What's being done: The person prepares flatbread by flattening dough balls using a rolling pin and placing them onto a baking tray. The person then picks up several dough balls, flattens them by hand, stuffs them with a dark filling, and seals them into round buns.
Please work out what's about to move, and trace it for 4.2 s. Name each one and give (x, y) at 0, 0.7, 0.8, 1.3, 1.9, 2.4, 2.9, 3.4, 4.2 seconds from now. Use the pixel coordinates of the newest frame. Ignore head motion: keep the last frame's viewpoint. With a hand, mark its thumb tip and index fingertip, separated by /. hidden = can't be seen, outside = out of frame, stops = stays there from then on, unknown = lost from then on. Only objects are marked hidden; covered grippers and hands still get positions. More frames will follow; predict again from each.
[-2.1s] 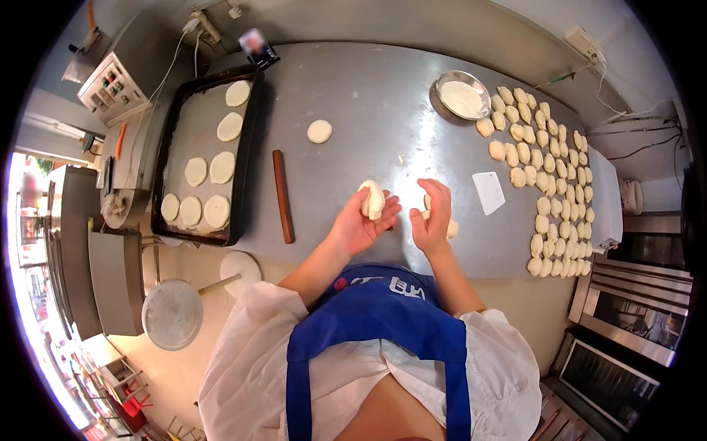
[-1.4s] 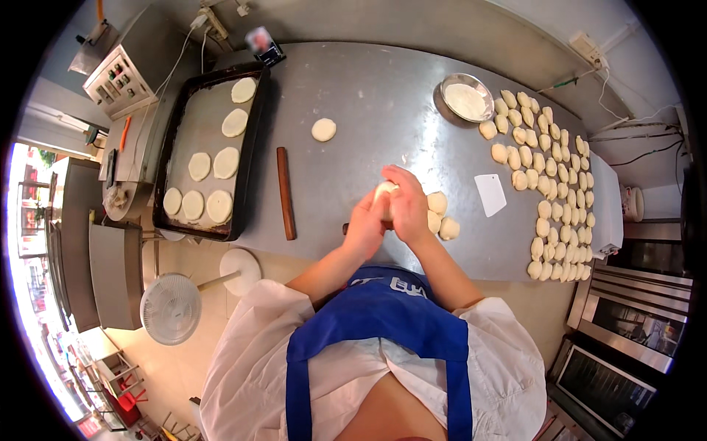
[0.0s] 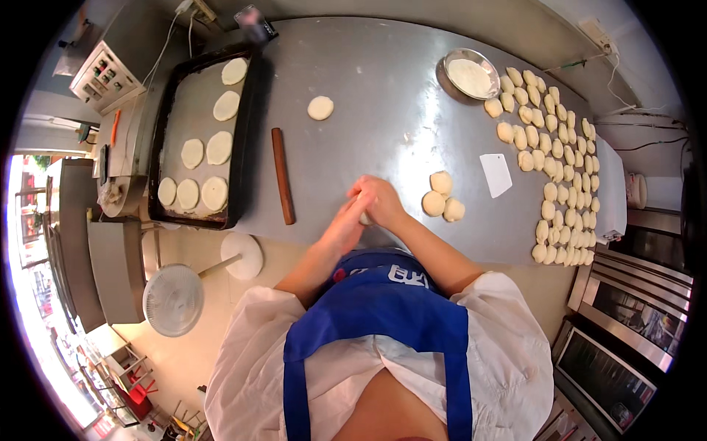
small piece of dark filling: hidden hidden hidden (401, 207) (413, 186) (382, 200) (374, 204) (367, 207) (402, 190)
left hand: (361, 189)/(374, 191) (381, 234)/(381, 202) (376, 232)/(380, 200) (380, 214)/(384, 202) (363, 193)/(375, 192) (373, 188)/(389, 189) (363, 202)/(368, 199) (354, 198)/(365, 200) (365, 193)/(375, 189)
right hand: (362, 181)/(356, 190) (386, 209)/(390, 204) (387, 208)/(393, 205) (405, 184)/(399, 199) (420, 172)/(405, 181) (380, 204)/(379, 181) (375, 207)/(374, 204) (372, 209)/(376, 200) (401, 180)/(393, 183)

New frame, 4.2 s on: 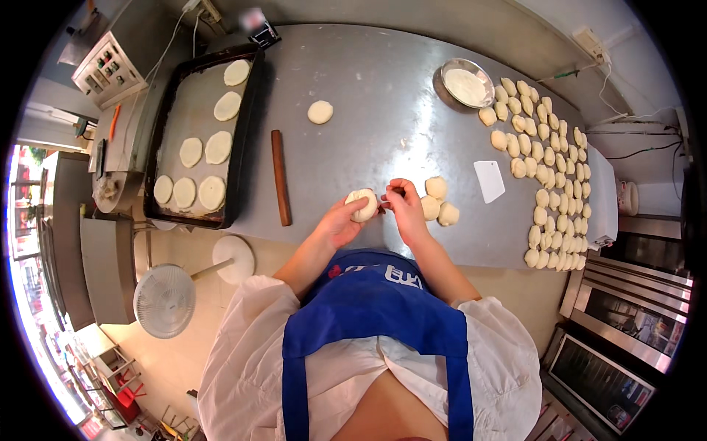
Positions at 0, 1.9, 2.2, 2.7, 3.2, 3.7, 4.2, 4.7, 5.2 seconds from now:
pale dough ball: (361, 205) (362, 211) (362, 204) (361, 203) (386, 205) (359, 183) (371, 171) (380, 162) (387, 156)
small piece of dark filling: (398, 192) hidden hidden hidden (384, 205) hidden hidden hidden hidden
left hand: (362, 195)/(371, 191) (355, 193)/(370, 196) (355, 191)/(372, 195) (361, 189)/(374, 187) (386, 206)/(396, 192) (359, 182)/(362, 165) (353, 182)/(360, 170) (369, 186)/(381, 182) (326, 202)/(348, 207)
right hand: (397, 182)/(390, 185) (373, 207)/(373, 205) (412, 184)/(411, 205) (368, 210)/(368, 188) (385, 202)/(379, 188) (369, 182)/(360, 172) (356, 194)/(366, 197) (383, 176)/(366, 169) (388, 148)/(387, 144)

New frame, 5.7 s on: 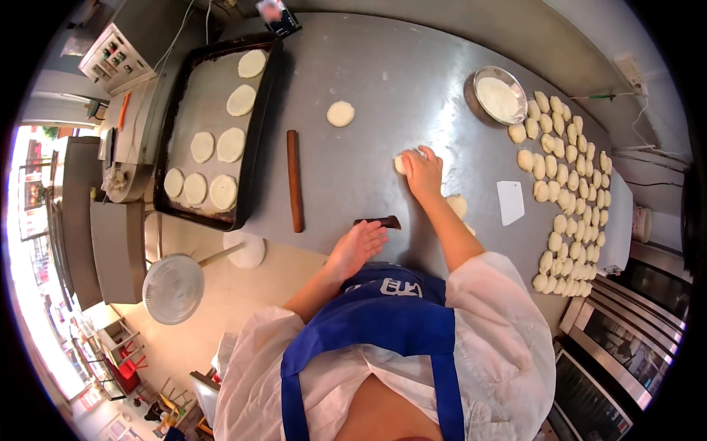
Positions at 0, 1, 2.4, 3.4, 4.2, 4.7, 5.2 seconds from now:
pale dough ball: (403, 164) (375, 227) (331, 200) hidden (334, 198) stops
left hand: (361, 221)/(379, 224) (375, 190)/(395, 190) (347, 202)/(334, 179) (351, 184)/(336, 157) (339, 186)/(332, 185) (348, 171)/(335, 148) (341, 203)/(330, 186)
right hand: (404, 159)/(405, 154) (379, 208)/(377, 190) (404, 204)/(415, 182) (408, 202)/(411, 191) (409, 211)/(411, 203) (413, 214)/(415, 206) (427, 217)/(429, 211)

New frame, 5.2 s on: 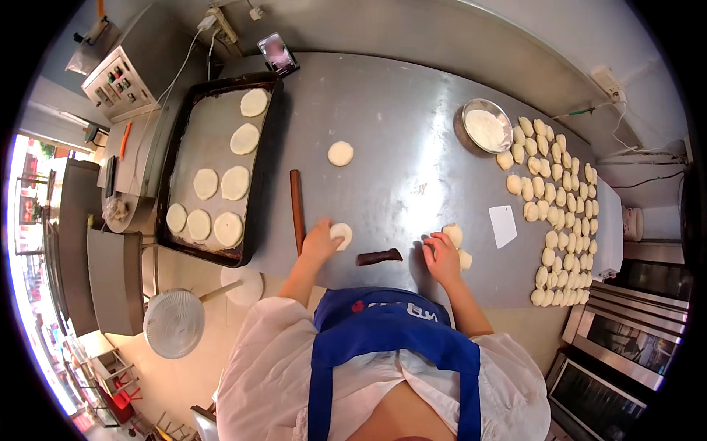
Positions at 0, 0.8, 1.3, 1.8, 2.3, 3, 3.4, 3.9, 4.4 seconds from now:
pale dough ball: (340, 236) (341, 156) stops
pale dough ball: (452, 236) (439, 234) (406, 227) (431, 249) (419, 250) (414, 252) (398, 238) (383, 267) (380, 272)
left hand: (343, 238)/(331, 223) (380, 234)/(374, 225) (398, 214)/(403, 205) (420, 251)/(423, 228) (412, 236)/(423, 228) (405, 231)/(405, 218) (368, 221)/(398, 222) (379, 236)/(393, 235) (387, 268)/(378, 248)
right hand: (426, 247)/(427, 241) (433, 238)/(443, 231) (404, 249)/(416, 224) (432, 235)/(426, 218) (414, 243)/(410, 228) (418, 233)/(406, 226) (390, 242)/(388, 217) (380, 234)/(379, 219) (388, 259)/(390, 248)

